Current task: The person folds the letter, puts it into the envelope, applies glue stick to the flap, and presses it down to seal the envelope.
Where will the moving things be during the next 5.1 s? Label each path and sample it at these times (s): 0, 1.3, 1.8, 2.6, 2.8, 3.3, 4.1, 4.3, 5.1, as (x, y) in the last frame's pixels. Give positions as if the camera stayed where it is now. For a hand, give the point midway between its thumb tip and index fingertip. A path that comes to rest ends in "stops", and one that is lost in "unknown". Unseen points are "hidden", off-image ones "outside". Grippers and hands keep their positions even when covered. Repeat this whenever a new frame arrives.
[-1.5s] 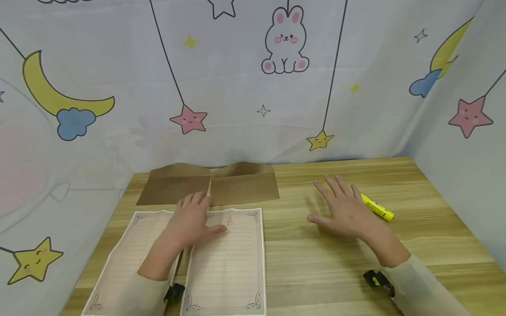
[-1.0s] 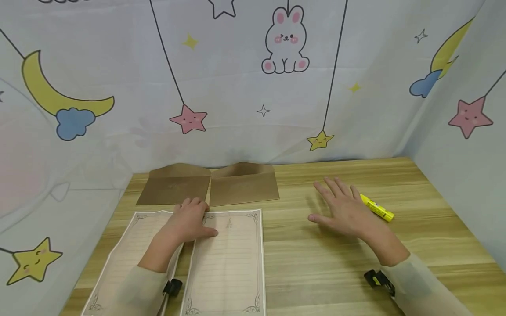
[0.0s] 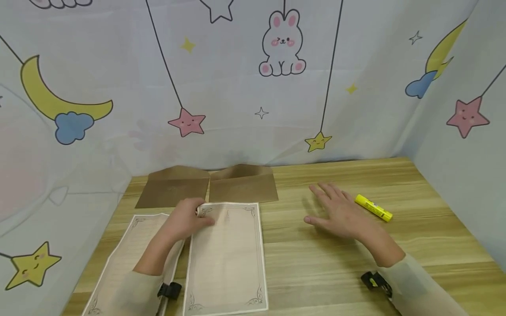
cream lined letter paper: (227, 255) (268, 211) (276, 196) (272, 191) (272, 202) (274, 204) (280, 220) (278, 230) (266, 206)
left hand: (207, 217) (239, 181) (241, 183) (244, 190) (243, 191) (240, 192) (247, 206) (255, 213) (245, 199)
right hand: (302, 200) (288, 197) (297, 185) (292, 185) (293, 185) (297, 186) (291, 190) (286, 198) (286, 195)

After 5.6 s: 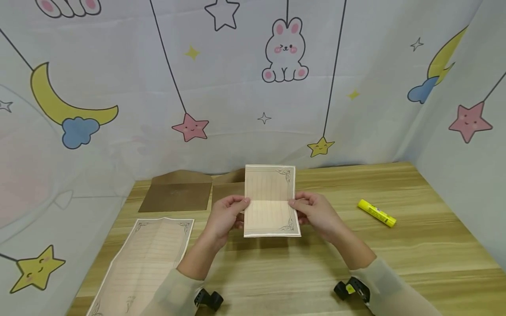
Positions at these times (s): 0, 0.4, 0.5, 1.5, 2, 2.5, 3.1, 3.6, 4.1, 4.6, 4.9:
cream lined letter paper: (270, 202) (274, 213) (274, 213) (271, 209) (271, 212) (275, 219) (268, 204) (272, 211) (279, 220) (287, 209) (284, 214)
left hand: (246, 200) (245, 201) (245, 201) (249, 202) (257, 204) (269, 211) (250, 196) (258, 202) (268, 211) stops
right hand: (284, 202) (286, 198) (287, 197) (287, 197) (282, 203) (272, 208) (287, 197) (282, 202) (274, 206) (286, 197) (280, 203)

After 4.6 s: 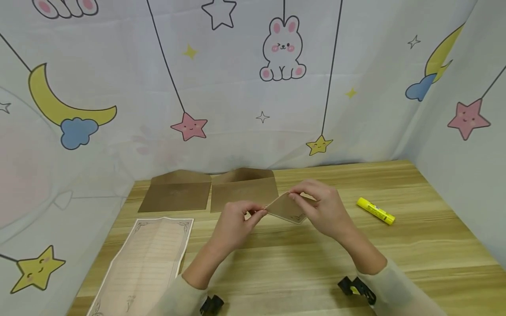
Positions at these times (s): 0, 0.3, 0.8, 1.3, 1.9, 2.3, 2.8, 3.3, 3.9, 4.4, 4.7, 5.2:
cream lined letter paper: (285, 209) (282, 214) (275, 222) (262, 181) (271, 193) (272, 193) (280, 186) (297, 184) stops
brown kraft envelope: (244, 188) (244, 188) (244, 188) (244, 188) (244, 188) (244, 188) (244, 188) (245, 189) (251, 205) (254, 229) stops
left hand: (264, 211) (266, 211) (265, 209) (239, 194) (257, 210) (258, 209) (238, 197) (236, 203) (241, 226) (240, 245) (230, 227) (226, 227)
right hand: (284, 197) (278, 203) (271, 206) (289, 182) (278, 198) (280, 197) (288, 191) (303, 187) stops

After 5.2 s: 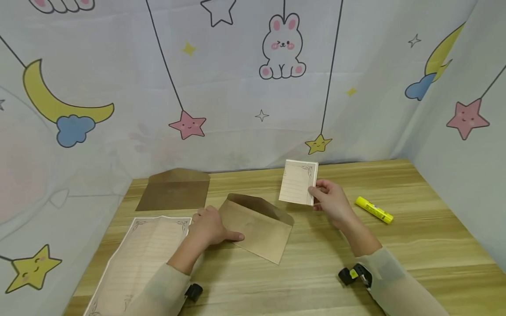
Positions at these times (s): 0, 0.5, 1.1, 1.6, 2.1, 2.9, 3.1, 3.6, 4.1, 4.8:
cream lined letter paper: (299, 183) (299, 181) (295, 180) (293, 187) (289, 195) (287, 201) (287, 203) (293, 196) hidden hidden
brown kraft envelope: (254, 228) (252, 209) (256, 203) (264, 202) (266, 207) (270, 209) (271, 209) (278, 200) (281, 202) (265, 186)
left hand: (225, 226) (222, 198) (227, 183) (238, 179) (242, 182) (246, 184) (248, 184) (254, 188) (257, 190) (239, 183)
right hand: (304, 186) (305, 185) (301, 184) (300, 189) (293, 194) (286, 200) (284, 202) (289, 195) (287, 197) (295, 187)

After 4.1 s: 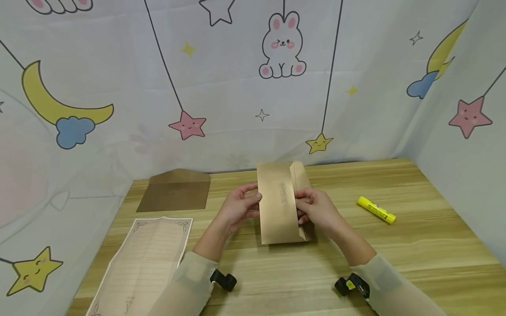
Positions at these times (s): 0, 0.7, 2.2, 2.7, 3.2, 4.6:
brown kraft envelope: (281, 203) (264, 186) (273, 196) (274, 209) (274, 210) (270, 217)
left hand: (258, 190) (239, 184) (237, 196) (240, 209) (241, 214) (244, 190)
right hand: (288, 197) (296, 187) (303, 195) (307, 205) (306, 207) (352, 198)

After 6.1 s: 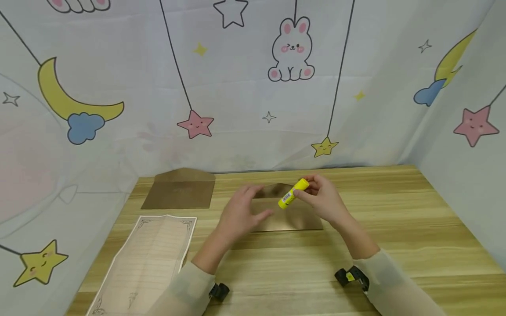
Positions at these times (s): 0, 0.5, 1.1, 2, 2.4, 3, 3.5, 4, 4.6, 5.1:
yellow glue stick: (293, 194) (278, 203) (274, 201) stops
right hand: (292, 186) (277, 199) (280, 193) (277, 198) (277, 200) (277, 198) (278, 199) (279, 200) (279, 200) (282, 197)

